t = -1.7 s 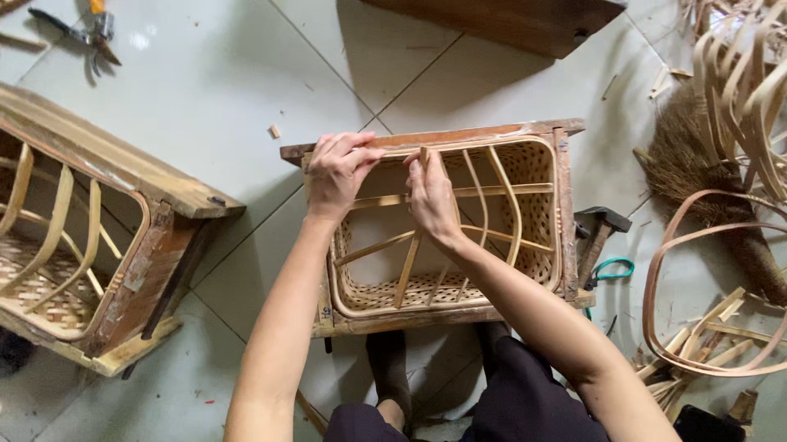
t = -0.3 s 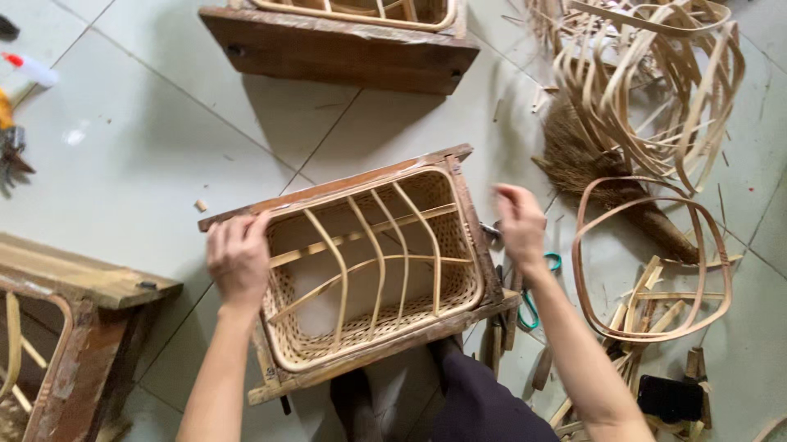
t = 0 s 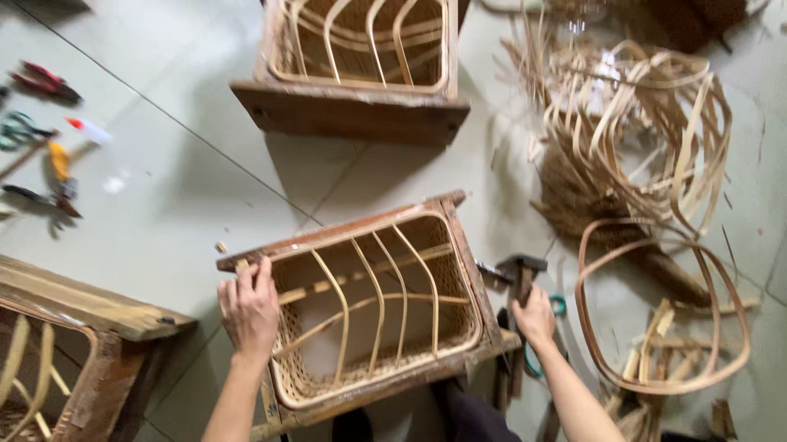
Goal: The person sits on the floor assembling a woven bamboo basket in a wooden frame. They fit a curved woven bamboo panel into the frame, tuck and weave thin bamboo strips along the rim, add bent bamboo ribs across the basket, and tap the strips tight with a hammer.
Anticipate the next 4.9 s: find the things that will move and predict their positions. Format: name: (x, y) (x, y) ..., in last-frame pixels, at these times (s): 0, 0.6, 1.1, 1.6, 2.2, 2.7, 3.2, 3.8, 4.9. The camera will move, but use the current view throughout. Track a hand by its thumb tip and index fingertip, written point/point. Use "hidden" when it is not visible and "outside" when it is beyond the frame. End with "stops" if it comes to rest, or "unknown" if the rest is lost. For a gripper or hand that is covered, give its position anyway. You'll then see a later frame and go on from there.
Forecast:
wooden frame with woven basket: (371, 309) (379, 289) (383, 288) (382, 284) (380, 287) (380, 292) (378, 297) stops
hammer with wooden handle: (523, 292) (336, 244) (221, 277) (253, 321) (279, 250) (371, 237) (407, 224) (450, 231) (426, 226)
left hand: (270, 282)/(264, 263) (289, 363)/(269, 336) (294, 360)/(269, 335) (291, 358)/(268, 332) (291, 357)/(269, 332) (291, 364)/(272, 338) (288, 369)/(272, 345) (287, 371)/(270, 348) (287, 373)/(270, 354)
right hand: (511, 293)/(530, 274) (425, 262)/(406, 244) (329, 280)/(307, 250) (355, 314)/(328, 290) (386, 258)/(364, 227) (458, 254)/(446, 221) (473, 253)/(466, 219) (499, 260)/(499, 226) (475, 254)/(468, 220)

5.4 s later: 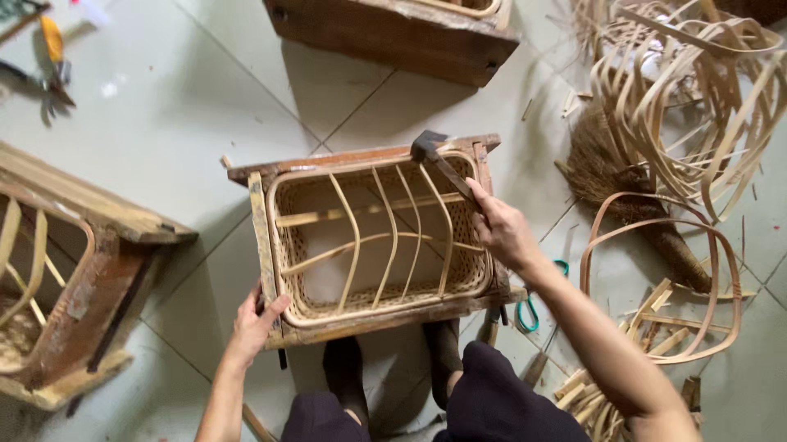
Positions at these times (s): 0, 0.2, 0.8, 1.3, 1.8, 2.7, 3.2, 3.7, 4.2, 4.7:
wooden frame with woven basket: (379, 239) (377, 238) (378, 237) (386, 228) (395, 224) (388, 231) (381, 250) (380, 257) (364, 214) (367, 239)
hammer with wooden handle: (450, 172) (503, 167) (544, 282) (447, 315) (342, 326) (434, 163) (545, 169) (540, 206) stops
left hand: (285, 297)/(270, 274) (285, 299)/(272, 278) (290, 316)/(274, 290) (295, 310)/(280, 283) (255, 289)/(280, 278) (295, 296)/(277, 283) (258, 268)/(262, 260) (270, 270)/(262, 246) (211, 268)/(214, 260) (244, 281)/(232, 274)
right hand: (478, 211)/(473, 171) (512, 215)/(514, 181) (549, 327)/(555, 295) (502, 353)/(484, 315) (405, 332)/(371, 305) (462, 207)/(456, 170) (541, 200)/(556, 177) (489, 219)/(492, 209) (516, 217)/(511, 202) (485, 225)/(487, 205)

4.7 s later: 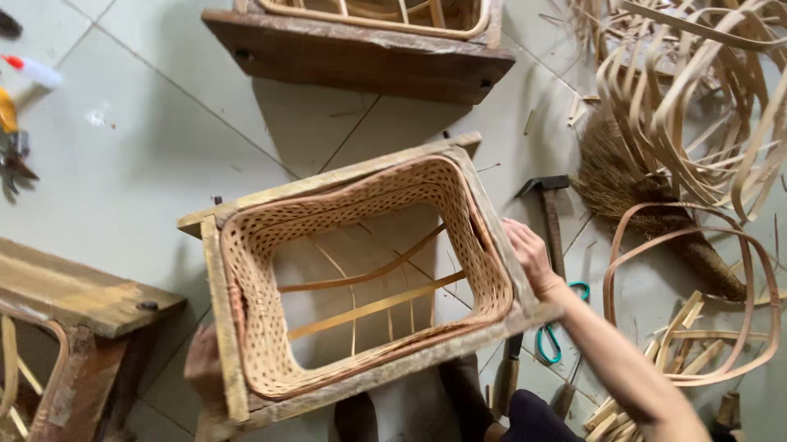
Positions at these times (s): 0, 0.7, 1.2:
wooden frame with woven basket: (366, 277) (371, 303) (369, 299)
hammer with wooden handle: (551, 221) (553, 222) (625, 294)
left hand: (239, 334)/(226, 328) (275, 320)/(233, 303) (277, 320)/(231, 302)
right hand: (493, 251)/(492, 230) (547, 228)/(563, 214) (744, 250)/(721, 281)

